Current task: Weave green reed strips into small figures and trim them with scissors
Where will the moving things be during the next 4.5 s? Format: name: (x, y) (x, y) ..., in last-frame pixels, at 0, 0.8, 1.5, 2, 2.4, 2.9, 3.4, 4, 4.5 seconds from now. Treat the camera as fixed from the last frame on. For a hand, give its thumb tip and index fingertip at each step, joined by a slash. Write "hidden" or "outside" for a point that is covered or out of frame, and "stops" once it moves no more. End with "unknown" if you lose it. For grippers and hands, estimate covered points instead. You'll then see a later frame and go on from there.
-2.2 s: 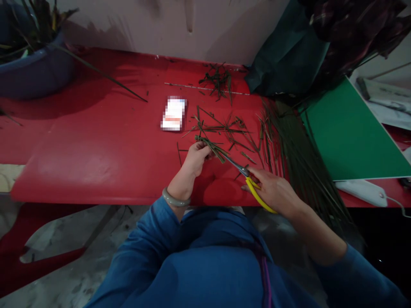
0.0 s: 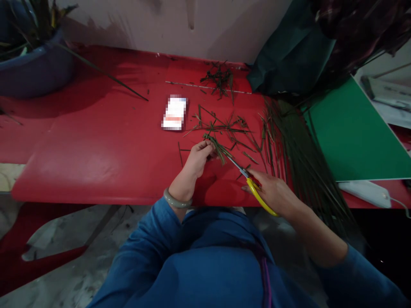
scissors with yellow and red handles: (248, 177) (247, 177) (246, 176) (246, 175) (247, 174) (238, 162) (243, 163) stops
right hand: (243, 187)/(244, 172) (243, 186)/(244, 173) (242, 184)/(242, 172) (241, 184)/(242, 171) (242, 184)/(243, 170) (246, 170)/(245, 158) (222, 149)/(217, 149) (221, 140)/(219, 141) (226, 136)/(225, 138)

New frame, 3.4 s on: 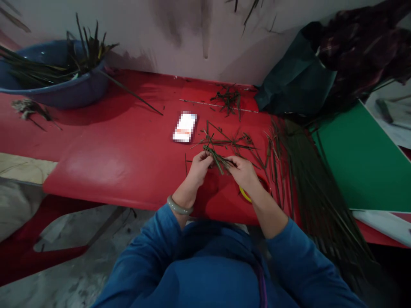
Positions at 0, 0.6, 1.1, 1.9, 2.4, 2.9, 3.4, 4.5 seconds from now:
left hand: (214, 158)/(212, 159) (220, 155)/(218, 159) (219, 156)/(217, 159) (221, 157)/(218, 158) (220, 156)/(217, 156) (222, 158)/(220, 158) (219, 155)/(216, 154) (222, 158)/(218, 152)
right hand: (224, 164)/(221, 163) (224, 155)/(223, 156) (230, 151)/(229, 153) (227, 155)/(226, 157) (228, 154)/(224, 157) (223, 157)/(223, 159) (221, 160)/(222, 161) (223, 157)/(221, 158)

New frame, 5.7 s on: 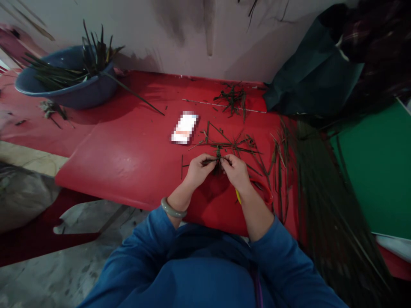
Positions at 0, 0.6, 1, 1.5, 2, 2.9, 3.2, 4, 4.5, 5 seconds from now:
scissors with yellow and red handles: (246, 186) (246, 186) (246, 186) (246, 186) (246, 186) (246, 186) (246, 186) (239, 183) (273, 187) (274, 190)
small woven green reed figure: (218, 159) (217, 159) (217, 160) (217, 158) (215, 162) (215, 161) (216, 162) (210, 163) stops
left hand: (216, 163)/(216, 160) (212, 160)/(215, 157) (211, 159)/(211, 162) (212, 156)/(208, 151) (211, 156)/(217, 156) (218, 161)/(217, 158) (218, 161)/(218, 159) (213, 160)/(212, 161) (215, 163)/(213, 164) (218, 169)/(216, 168)
right hand: (221, 159)/(220, 163) (220, 160)/(219, 164) (220, 162)/(218, 164) (222, 159)/(220, 161) (218, 160)/(218, 164) (221, 159)/(219, 159) (222, 157)/(220, 160) (250, 197)/(247, 187) (266, 198)/(269, 178) (268, 204)/(269, 179)

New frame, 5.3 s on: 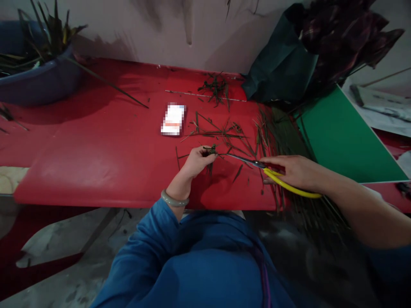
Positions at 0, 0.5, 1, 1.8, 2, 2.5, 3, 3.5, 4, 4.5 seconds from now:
scissors with yellow and red handles: (265, 167) (270, 169) (269, 170) (264, 170) (263, 170) (262, 170) (269, 167) (267, 167) (264, 167) (233, 155)
left hand: (219, 155)/(216, 154) (221, 159)/(219, 159) (220, 159)/(219, 158) (224, 162)/(223, 160) (224, 163)/(224, 161) (224, 162)/(224, 160) (221, 156)/(218, 156) (221, 157)/(218, 158) (220, 158)/(219, 157) (217, 151)/(214, 153)
right hand: (264, 179)/(255, 160) (269, 182)/(260, 164) (269, 181)/(260, 165) (265, 182)/(255, 165) (264, 181)/(254, 166) (263, 180)/(253, 165) (267, 180)/(261, 161) (266, 179)/(260, 159) (266, 175)/(258, 160) (236, 164)/(236, 151)

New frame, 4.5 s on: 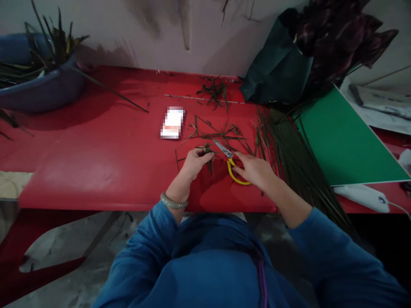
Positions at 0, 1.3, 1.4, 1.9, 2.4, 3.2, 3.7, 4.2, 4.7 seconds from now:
small woven green reed figure: (207, 153) (217, 154) (217, 154) (213, 153) stops
right hand: (235, 166)/(234, 153) (221, 152)/(216, 151) (220, 152)/(216, 151) (218, 152)/(213, 150) (213, 155)/(210, 148) stops

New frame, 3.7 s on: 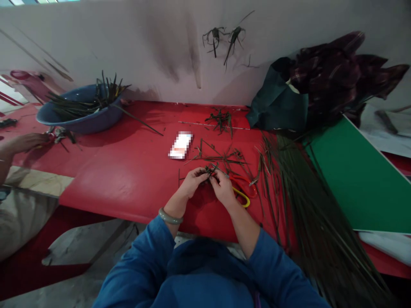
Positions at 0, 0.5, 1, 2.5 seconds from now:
left hand: (209, 175)/(208, 172) (209, 175)/(208, 173) (209, 176)/(208, 173) (200, 181)/(201, 179)

